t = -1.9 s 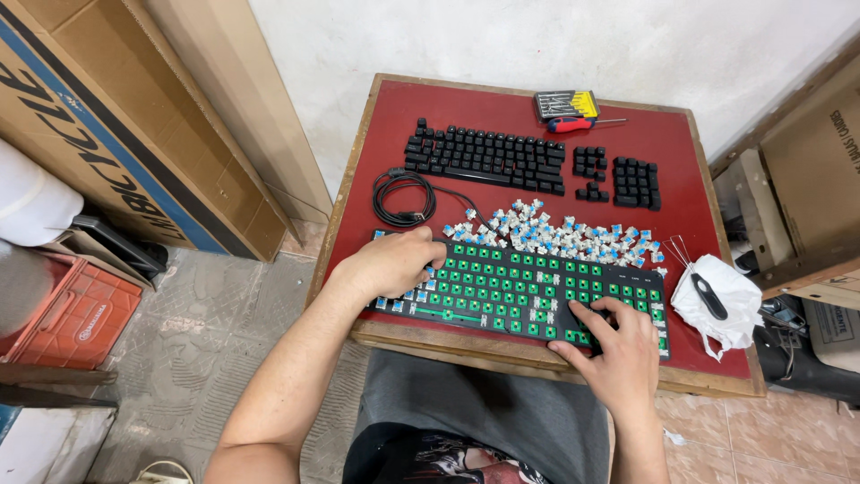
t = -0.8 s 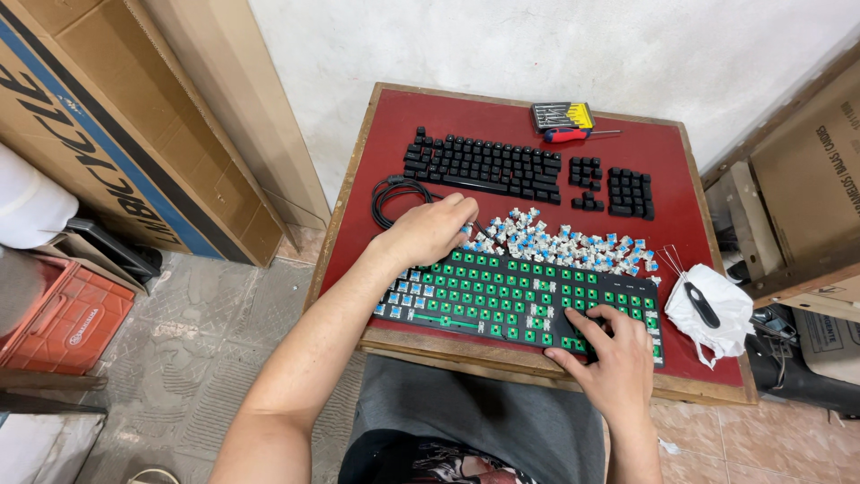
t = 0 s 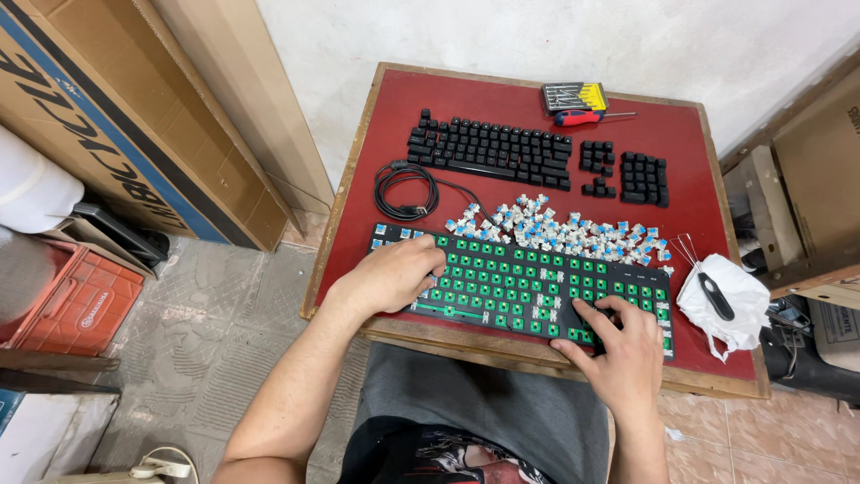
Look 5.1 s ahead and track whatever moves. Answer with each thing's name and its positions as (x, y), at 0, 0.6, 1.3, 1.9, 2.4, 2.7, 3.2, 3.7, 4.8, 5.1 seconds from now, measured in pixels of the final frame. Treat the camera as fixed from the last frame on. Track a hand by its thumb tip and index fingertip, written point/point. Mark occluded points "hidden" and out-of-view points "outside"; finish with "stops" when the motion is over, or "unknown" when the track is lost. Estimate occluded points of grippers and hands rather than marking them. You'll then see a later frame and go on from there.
blue and white keyboard switch: (433, 278) (435, 280) (456, 227) hidden hidden hidden hidden hidden hidden hidden
blue and white keyboard switch: hidden hidden hidden hidden hidden (424, 292) (424, 292) (424, 292) (423, 282) (442, 216)
left hand: (432, 284)/(434, 275) (437, 290)/(437, 278) (458, 241)/(453, 225) (417, 269)/(419, 264) (422, 302)/(423, 284) (426, 305)/(422, 293) (425, 303)/(419, 292) (425, 304)/(423, 289) (423, 292)/(426, 276) (446, 225)/(441, 217)

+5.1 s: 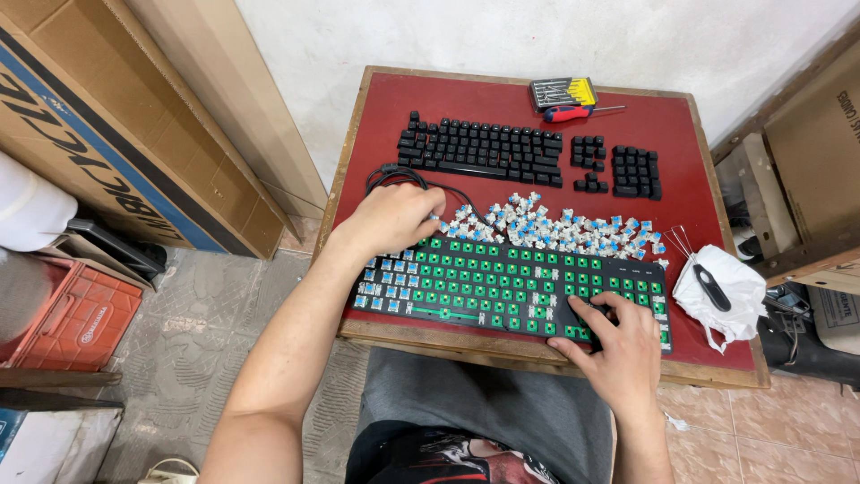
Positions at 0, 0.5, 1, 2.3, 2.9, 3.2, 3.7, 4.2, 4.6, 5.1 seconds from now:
left hand: (439, 227)/(434, 218) (412, 290)/(419, 280) (413, 289)/(413, 279) (409, 279)/(417, 266) stops

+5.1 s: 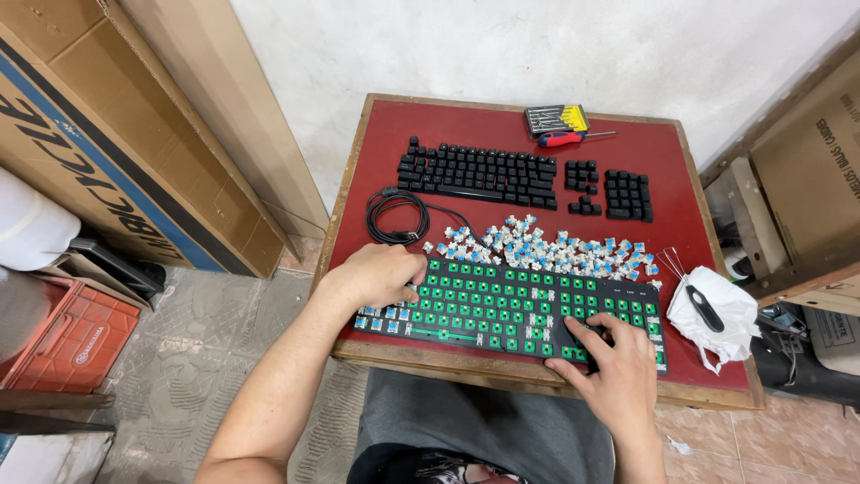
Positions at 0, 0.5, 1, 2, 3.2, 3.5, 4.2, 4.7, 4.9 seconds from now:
blue and white keyboard switch: (410, 286) (411, 289) (433, 260) (435, 233) stops
blue and white keyboard switch: hidden hidden hidden (408, 275) (409, 272) (429, 238) hidden hidden hidden
left hand: (412, 299)/(411, 283) (414, 298)/(409, 287) (420, 267)/(414, 273) (403, 290)/(420, 274) (406, 278)/(411, 269) (426, 235)/(425, 232) (407, 267)/(410, 260) stops

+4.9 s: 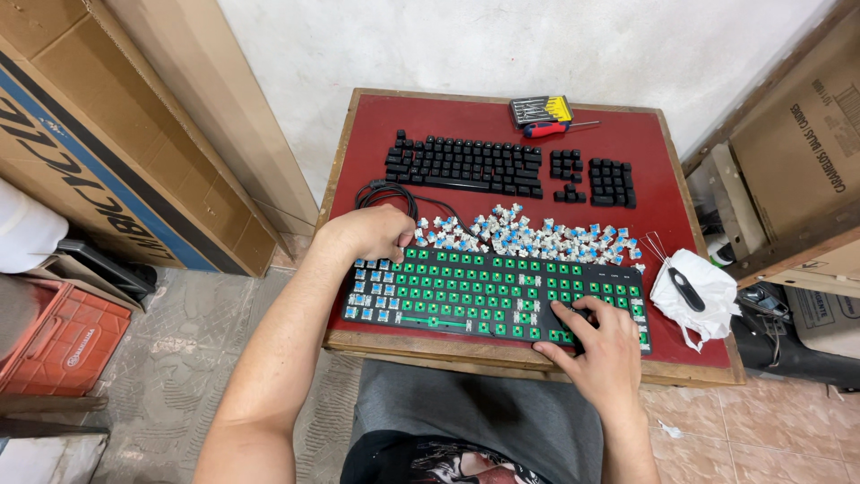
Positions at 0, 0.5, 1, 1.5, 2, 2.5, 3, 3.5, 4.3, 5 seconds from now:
blue and white keyboard switch: hidden hidden hidden hidden hidden hidden hidden (362, 248) (372, 242) (367, 224)
left hand: (395, 263)/(394, 252) (414, 245)/(402, 239) (389, 244)/(398, 239) (377, 252)/(388, 252) (384, 254)/(395, 243) (381, 250)/(392, 246) (427, 221)/(429, 218) (359, 248)/(362, 248) (364, 250)/(364, 247) (361, 226)/(373, 228)

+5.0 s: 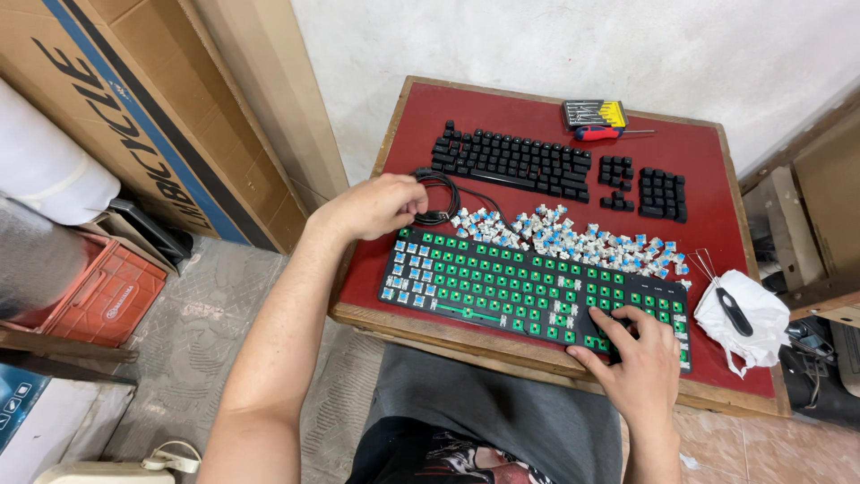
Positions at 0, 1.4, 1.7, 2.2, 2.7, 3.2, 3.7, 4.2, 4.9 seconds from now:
left hand: (406, 213)/(417, 216) (437, 220)/(453, 219) (411, 215)/(426, 220) (407, 255)/(412, 247) (405, 259)/(409, 246) (433, 227)/(446, 215) (409, 246)/(435, 258) (418, 250)/(429, 253) (401, 243)/(427, 253)

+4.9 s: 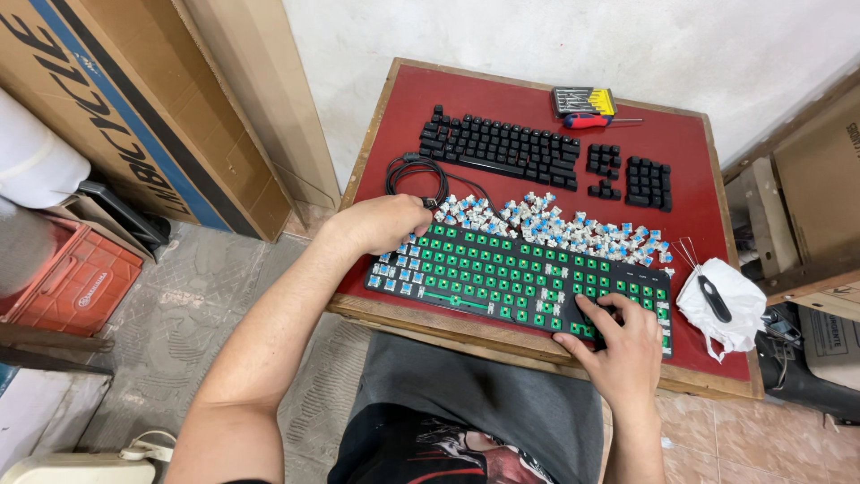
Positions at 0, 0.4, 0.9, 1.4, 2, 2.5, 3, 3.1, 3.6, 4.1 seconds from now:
blue and white keyboard switch: (411, 239) (411, 237) (412, 240) (415, 236) (414, 215) hidden hidden hidden hidden hidden
left hand: (388, 230)/(415, 240) (387, 231)/(410, 240) (388, 230)/(412, 240) (395, 233)/(419, 240) (402, 213)/(413, 215) (410, 251)/(425, 248) (419, 259)/(419, 252) (420, 257)/(417, 252) (424, 253)/(421, 250) (414, 255)/(412, 252)

